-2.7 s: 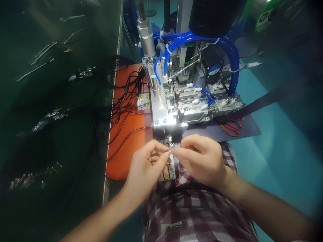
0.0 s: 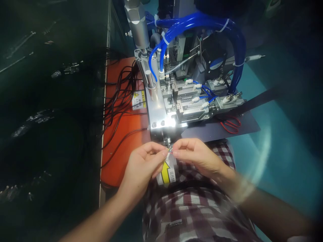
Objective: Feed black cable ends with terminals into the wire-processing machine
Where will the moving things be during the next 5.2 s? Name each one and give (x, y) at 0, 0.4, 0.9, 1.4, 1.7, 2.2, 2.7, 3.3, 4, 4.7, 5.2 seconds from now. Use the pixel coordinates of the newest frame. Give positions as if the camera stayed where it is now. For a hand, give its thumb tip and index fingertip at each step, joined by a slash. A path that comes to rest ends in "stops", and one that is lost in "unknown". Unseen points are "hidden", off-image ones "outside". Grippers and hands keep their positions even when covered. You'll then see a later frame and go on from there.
black cable with stripped wire ends: (170, 151) (176, 159) (172, 153) (170, 153) (171, 154) (171, 153) (172, 156) (171, 154) (173, 154) (169, 152) (170, 155)
left hand: (169, 149)/(167, 156) (176, 159)/(171, 163) (172, 153)/(168, 158) (171, 154)/(167, 160) (170, 153)/(168, 158) (170, 153)/(168, 159) (175, 159)/(170, 162) (171, 155)/(167, 161) (172, 155)/(169, 161) (167, 151)/(164, 159) (168, 154)/(167, 160)
right hand: (171, 155)/(173, 155) (176, 156)/(178, 160) (176, 150)/(178, 154) (177, 155)/(175, 158) (179, 155)/(175, 159) (175, 151)/(176, 154) (177, 154)/(179, 159) (169, 154)/(175, 157) (176, 152)/(179, 157) (175, 153)/(178, 159) (172, 155)/(175, 159)

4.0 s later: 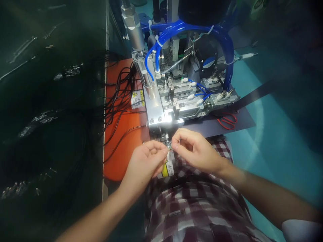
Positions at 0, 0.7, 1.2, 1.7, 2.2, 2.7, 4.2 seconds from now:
black cable with stripped wire ends: (170, 148) (166, 146) (167, 149) (168, 150) (167, 148) (169, 145) (167, 136)
left hand: (169, 149)/(166, 155) (164, 145)/(162, 152) (166, 148)/(164, 153) (167, 149)/(165, 153) (166, 149)/(165, 154) (170, 146)/(167, 148) (158, 141)/(166, 139)
right hand: (173, 146)/(176, 151) (172, 147)/(175, 152) (169, 149)/(172, 152) (171, 150)/(173, 155) (170, 146)/(170, 149) (172, 143)/(175, 149) (170, 134)/(173, 139)

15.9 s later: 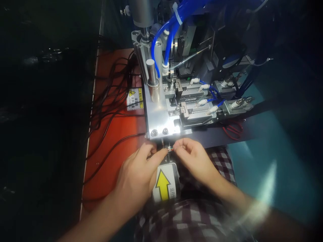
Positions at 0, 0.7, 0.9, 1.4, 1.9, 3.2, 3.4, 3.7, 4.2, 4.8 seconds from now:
black cable with stripped wire ends: (169, 149) (169, 149) (169, 149) (168, 149) (169, 148) (140, 155) (139, 151) (136, 151) (135, 147) (134, 148)
left hand: (153, 160)/(165, 151) (154, 160)/(166, 152) (153, 159)/(166, 151) (154, 159)/(165, 151) (154, 159)/(165, 151) (124, 170)/(134, 165) (124, 163)/(134, 159) (118, 172)/(136, 154) stops
right hand: (173, 148)/(175, 152) (174, 147)/(174, 152) (171, 146)/(172, 150) (173, 147)/(173, 151) (175, 142)/(178, 156) (173, 145)/(177, 154) (173, 147)/(177, 155) (176, 146)/(182, 155) (212, 180)/(214, 186) (208, 189)/(212, 195)

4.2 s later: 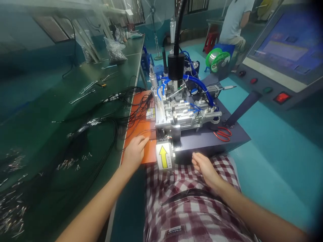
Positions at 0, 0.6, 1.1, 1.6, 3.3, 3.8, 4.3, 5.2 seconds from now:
black cable with stripped wire ends: (149, 139) (149, 140) (150, 136) (148, 130) (141, 137) stops
black cable with stripped wire ends: hidden hidden hidden hidden (102, 160) (135, 147) (151, 150) (169, 140)
left hand: (141, 144)/(150, 139) (141, 144)/(150, 139) (139, 142)/(148, 136) (150, 137)/(149, 130) (101, 156)/(105, 156) (124, 147)/(127, 147) (146, 155)/(151, 156) (168, 143)/(171, 145)
right hand: (192, 152)/(198, 162) (194, 164)/(200, 174) (190, 168)/(198, 177) (191, 175)/(199, 182) unknown

